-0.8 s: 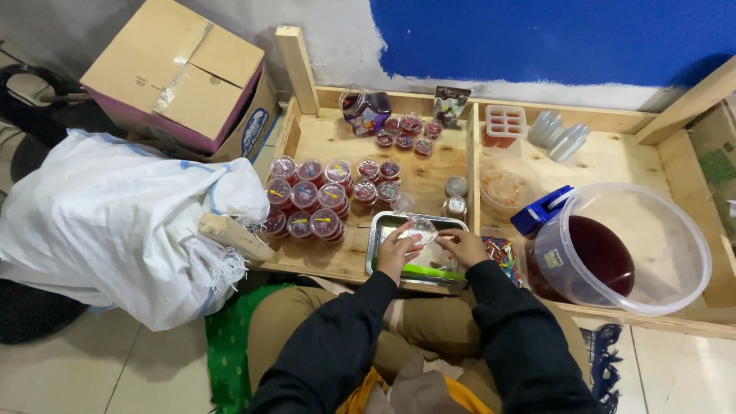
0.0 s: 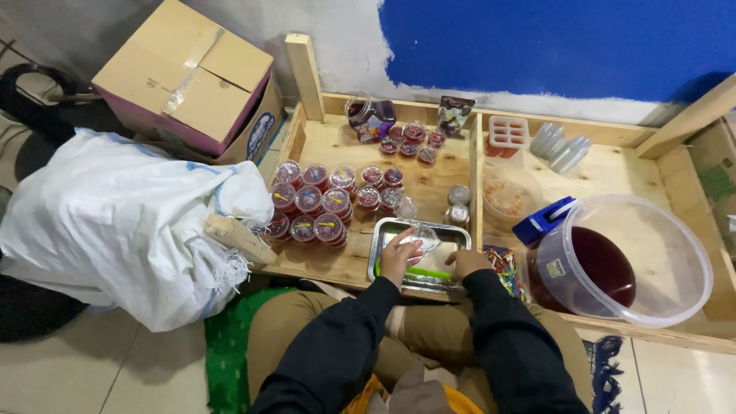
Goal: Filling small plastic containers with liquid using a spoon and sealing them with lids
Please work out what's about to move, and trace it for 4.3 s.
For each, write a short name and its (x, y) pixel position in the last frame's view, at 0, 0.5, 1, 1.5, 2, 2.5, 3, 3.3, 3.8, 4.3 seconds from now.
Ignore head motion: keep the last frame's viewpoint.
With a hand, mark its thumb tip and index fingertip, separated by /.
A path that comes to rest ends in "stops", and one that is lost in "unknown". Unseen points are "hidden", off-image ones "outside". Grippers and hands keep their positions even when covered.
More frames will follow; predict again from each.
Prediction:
green plastic ladle spoon: (423, 273) (432, 252) (466, 236) (641, 223) (615, 236) (594, 250) (600, 251) (604, 234) (607, 246) (600, 252)
right hand: (457, 277)/(449, 266) (447, 241)/(449, 231) (501, 218)/(494, 218) (718, 246)/(705, 239) (631, 229)/(634, 225) (589, 248)/(590, 245) (625, 226)/(615, 237) (618, 222)/(622, 224) (598, 243)/(602, 245) (625, 224)/(615, 239)

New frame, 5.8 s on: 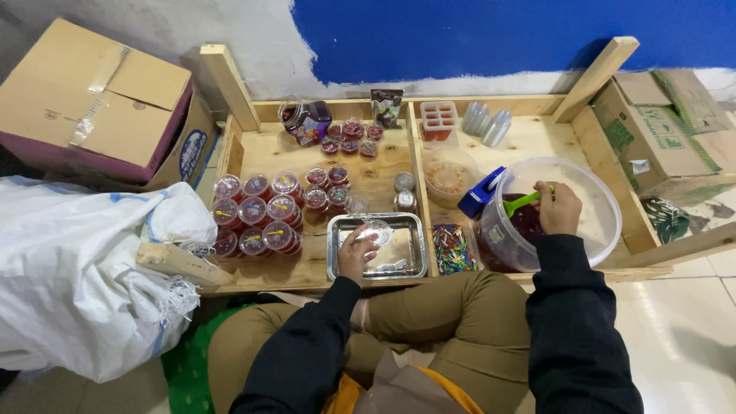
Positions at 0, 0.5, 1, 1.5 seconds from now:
green plastic ladle spoon: (527, 199) (532, 212) (524, 226) (537, 201)
right hand: (541, 182)/(538, 190) (527, 213)/(528, 211) (517, 204)/(527, 218) (525, 196)/(527, 193)

